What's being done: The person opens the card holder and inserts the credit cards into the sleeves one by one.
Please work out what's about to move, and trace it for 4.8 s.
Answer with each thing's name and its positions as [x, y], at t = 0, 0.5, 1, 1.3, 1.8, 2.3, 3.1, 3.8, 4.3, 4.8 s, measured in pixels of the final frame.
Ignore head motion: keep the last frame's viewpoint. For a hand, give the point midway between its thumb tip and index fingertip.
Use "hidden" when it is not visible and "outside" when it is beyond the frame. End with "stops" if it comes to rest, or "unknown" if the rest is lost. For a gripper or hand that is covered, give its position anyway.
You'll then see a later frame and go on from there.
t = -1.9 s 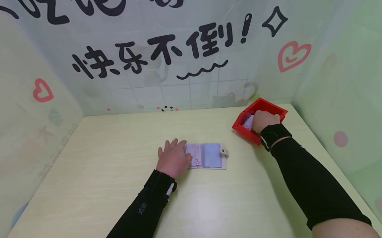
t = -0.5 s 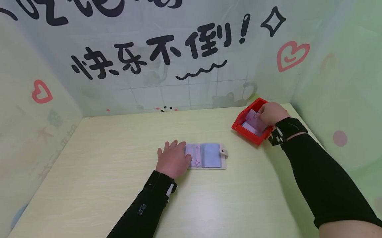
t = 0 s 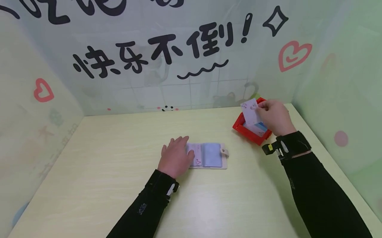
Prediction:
pink patterned credit card: [251, 112] [208, 139] [203, 142] [197, 145] [196, 150] [197, 151] [199, 152] [202, 152] [203, 153] [206, 153]
left hand: [187, 143] [195, 138] [195, 140] [190, 141] [190, 145] [190, 146] [192, 147] [195, 149] [193, 148] [198, 152]
right hand: [250, 110] [212, 132] [207, 138] [213, 139] [215, 148] stops

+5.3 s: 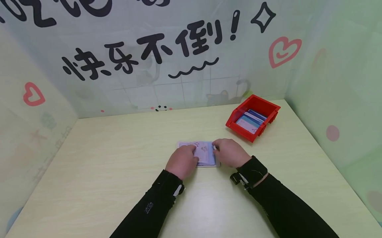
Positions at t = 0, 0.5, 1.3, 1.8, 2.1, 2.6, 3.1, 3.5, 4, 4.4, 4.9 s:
pink patterned credit card: [202, 153] [206, 153] [207, 151] [208, 151] [208, 151] [208, 151] [206, 146] [198, 143] [193, 146] stops
left hand: [194, 153] [200, 153] [207, 155] [206, 154] [207, 154] [205, 154] [206, 155] [196, 150] [187, 147] [187, 143] [189, 143]

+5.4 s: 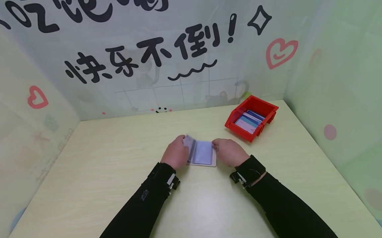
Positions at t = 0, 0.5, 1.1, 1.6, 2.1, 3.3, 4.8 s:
pink patterned credit card: [245, 126] [245, 126] [245, 126] [245, 126] [238, 122] [238, 122] [233, 120]
left hand: [183, 140] [182, 142] [179, 149] [178, 144] stops

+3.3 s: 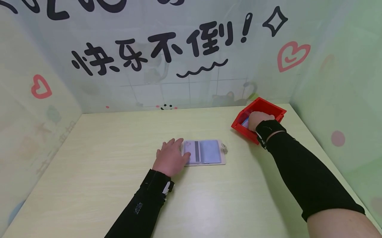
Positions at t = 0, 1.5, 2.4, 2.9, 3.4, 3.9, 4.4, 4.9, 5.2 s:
pink patterned credit card: [246, 123] [244, 121] [207, 149] [207, 150] [205, 150] [203, 149] [198, 152] [195, 152] [194, 153]
left hand: [184, 145] [183, 145] [183, 146] [185, 148] [187, 151] stops
right hand: [248, 129] [242, 114] [205, 140] [206, 141] [204, 142] [202, 145] [200, 149] [197, 154] [196, 162]

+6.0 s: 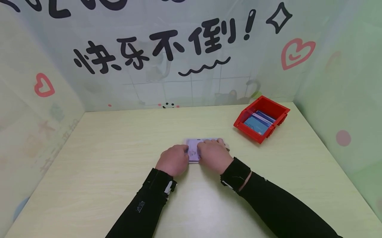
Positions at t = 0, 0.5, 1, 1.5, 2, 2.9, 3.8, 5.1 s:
pink patterned credit card: [195, 150] [194, 149] [196, 149] [196, 149] [195, 147] [204, 144] hidden hidden
left hand: [185, 150] [185, 150] [185, 149] [185, 147] [185, 144] [200, 144] [203, 155] [204, 158]
right hand: [197, 155] [197, 153] [213, 143] [216, 144] [214, 145] [211, 144] [210, 144] [207, 149]

